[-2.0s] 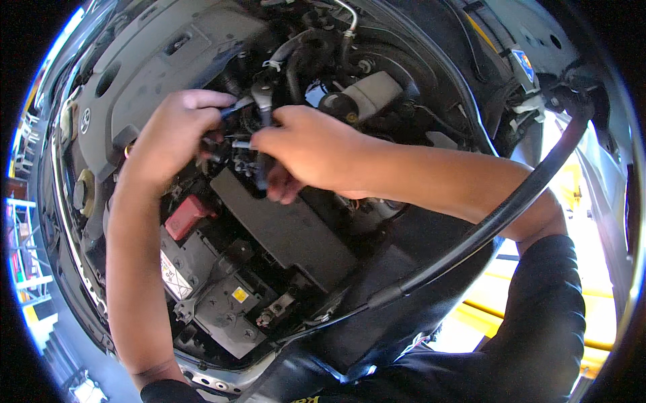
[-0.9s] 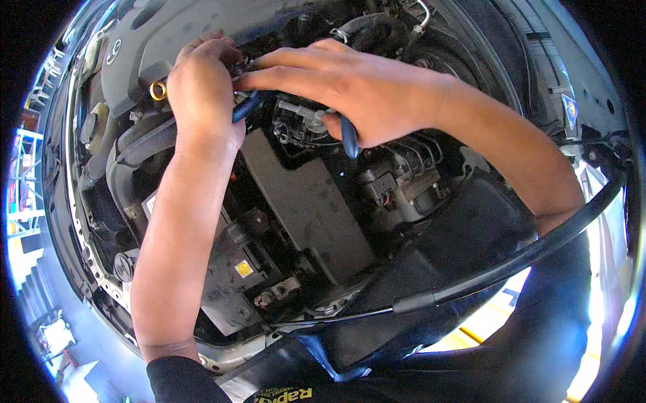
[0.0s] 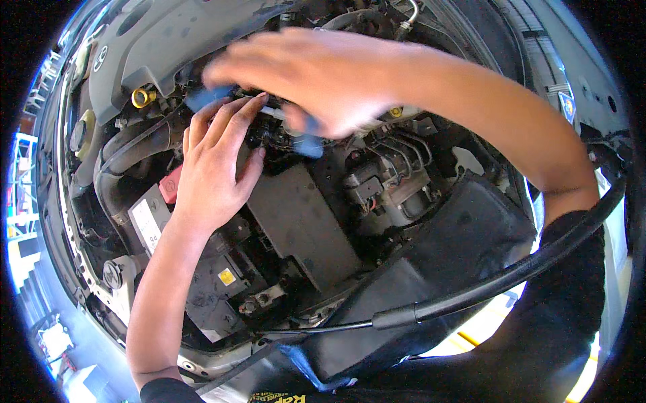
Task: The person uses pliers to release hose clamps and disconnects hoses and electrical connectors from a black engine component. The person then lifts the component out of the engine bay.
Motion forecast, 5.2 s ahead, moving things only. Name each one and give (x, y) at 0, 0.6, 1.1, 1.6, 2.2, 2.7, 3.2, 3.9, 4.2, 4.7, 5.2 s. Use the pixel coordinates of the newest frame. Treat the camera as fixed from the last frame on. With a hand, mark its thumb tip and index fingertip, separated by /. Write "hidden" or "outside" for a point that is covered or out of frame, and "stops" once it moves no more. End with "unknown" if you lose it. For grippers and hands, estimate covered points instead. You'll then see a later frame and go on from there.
blue-handled pliers: (264, 101) (285, 81) (311, 99) (341, 129) (330, 129) (369, 152) (382, 44) (263, 98) (171, 104) (178, 238) (208, 261)
left hand: (251, 148)/(257, 98) (236, 122)/(250, 95) (222, 47)/(236, 35) (305, 22)/(300, 19) (337, 23)/(319, 27) outside (343, 13)/(332, 13) outside (183, 153)/(180, 118) (175, 264)/(164, 239) (202, 282)/(187, 252)
right hand: (296, 92)/(216, 71) (312, 80)/(234, 60) (331, 92)/(252, 82) (352, 125)/(285, 129) (340, 125)/(268, 129) (338, 125)/(275, 142) (391, 41)/(338, 30) unknown

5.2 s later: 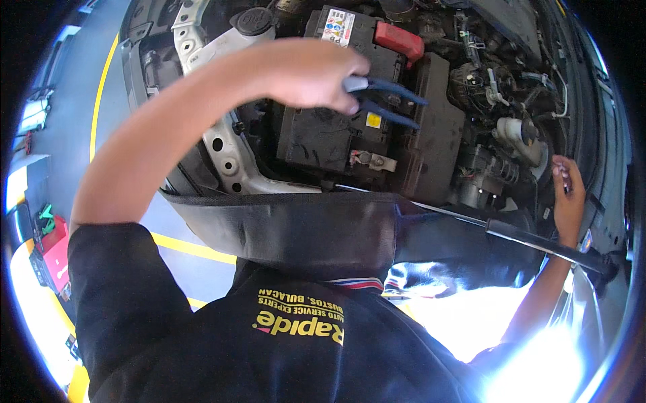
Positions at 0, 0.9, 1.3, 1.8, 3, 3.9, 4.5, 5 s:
blue-handled pliers: (376, 97) (350, 121) stops
left hand: (342, 106)/(344, 77) (132, 196)/(111, 127) (209, 126)/(227, 77) outside (461, 131)/(475, 115) (463, 138)/(460, 134) (463, 137)/(458, 136) (460, 137)/(453, 137)
right hand: (556, 168)/(555, 158) (562, 113)/(563, 104) (538, 87)/(541, 87) (553, 77)/(559, 65) (486, 128)/(489, 128) (477, 130)/(469, 133) stops

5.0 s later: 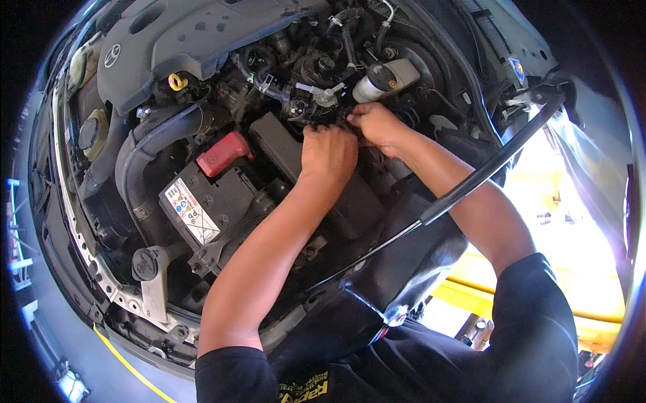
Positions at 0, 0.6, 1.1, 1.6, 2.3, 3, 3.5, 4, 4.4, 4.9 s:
left hand: (343, 142)/(339, 147) (344, 142)/(339, 147) (316, 138)/(314, 125) (301, 155)/(314, 143) (268, 149)/(268, 140) (281, 127)/(267, 115) (287, 131)/(281, 118) (295, 99)/(292, 89) (219, 120)/(214, 110) (238, 114)/(233, 102)
right hand: (344, 115)/(343, 121) (338, 125)/(336, 126) (378, 116)/(377, 114) (405, 73)/(393, 69) (329, 94)/(318, 101) (343, 93)/(338, 96) (343, 91)/(346, 96) (340, 92)/(338, 95) (315, 93)/(315, 92) (324, 102)/(320, 99)

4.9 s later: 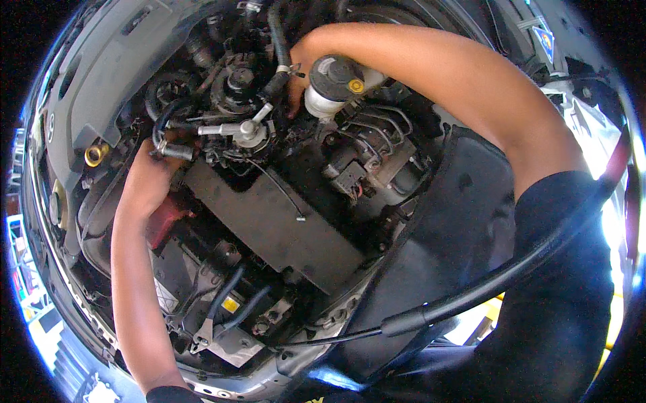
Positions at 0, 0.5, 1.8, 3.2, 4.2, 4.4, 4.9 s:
black fuel filter assembly: (242, 119) (242, 119) (249, 118) (252, 110) (227, 76) (226, 90) (205, 89)
left hand: (180, 153)/(176, 137) (207, 168)/(196, 134) (204, 116)/(211, 101) (179, 58)/(223, 71) (168, 59)/(203, 45) (159, 61)/(196, 44) (158, 79)/(200, 64)
right hand: (291, 107)/(289, 100) (309, 49)/(321, 34) (255, 105)/(255, 125) (272, 87)/(292, 111) (247, 45)/(248, 76) (242, 55)/(246, 79) (256, 76)/(252, 96)

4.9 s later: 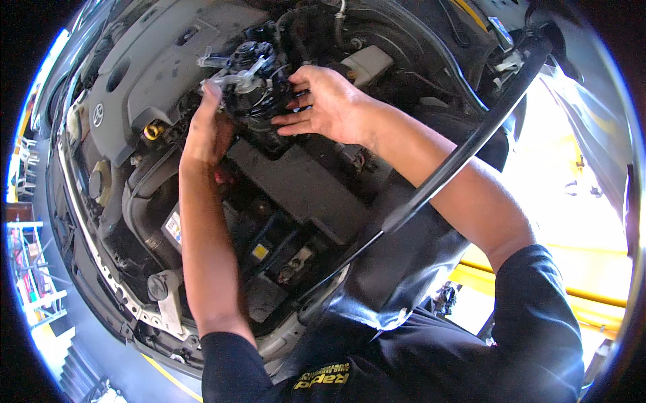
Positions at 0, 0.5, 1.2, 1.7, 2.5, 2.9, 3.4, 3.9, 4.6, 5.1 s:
black fuel filter assembly: (252, 85) (243, 81) (244, 74) (251, 76) (254, 64) (254, 65) (250, 62) (247, 66) (252, 65) (255, 65)
left hand: (220, 76)/(244, 70) (264, 103)/(250, 79) (270, 89)/(261, 81) (272, 85)/(265, 82) (288, 76)/(268, 67) (286, 74)/(269, 65) (273, 71)/(260, 67) (269, 73)/(261, 68) (278, 75)/(261, 65) (278, 73)/(263, 64)
right hand: (286, 77)/(281, 93) (338, 81)/(327, 79) (307, 91)/(314, 80) (309, 83)/(321, 71) (309, 80)/(315, 69) (310, 73)/(312, 60) (303, 76)/(308, 60) (313, 78)/(316, 67) (306, 84)/(318, 72) (302, 89)/(315, 74)

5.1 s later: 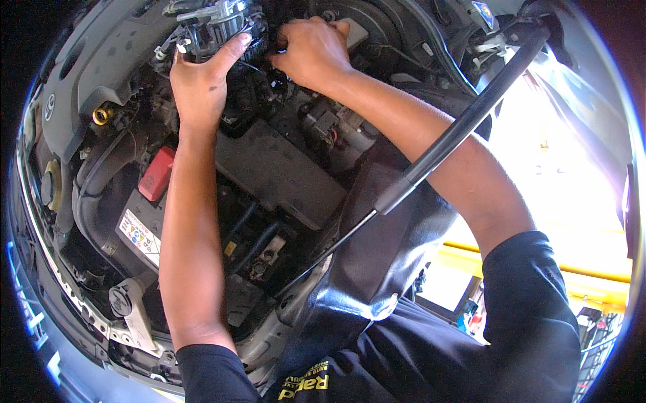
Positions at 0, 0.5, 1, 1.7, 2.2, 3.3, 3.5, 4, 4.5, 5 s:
left hand: (246, 37)/(229, 30) (242, 34)/(228, 27) (232, 34)/(218, 30) (221, 36)/(213, 30) (218, 44)/(213, 37) (248, 50)/(231, 38) (247, 49)/(232, 38) (244, 46)/(230, 35) (235, 48)/(226, 38) (242, 47)/(229, 37)
right hand: (269, 60)/(284, 45) (272, 59)/(285, 45) (269, 65)/(280, 50) (262, 72)/(276, 54) (258, 84)/(275, 60) (269, 85)/(287, 77) (266, 86)/(282, 82) (266, 82)/(283, 77) (261, 81)/(278, 73) (273, 89)/(284, 60)

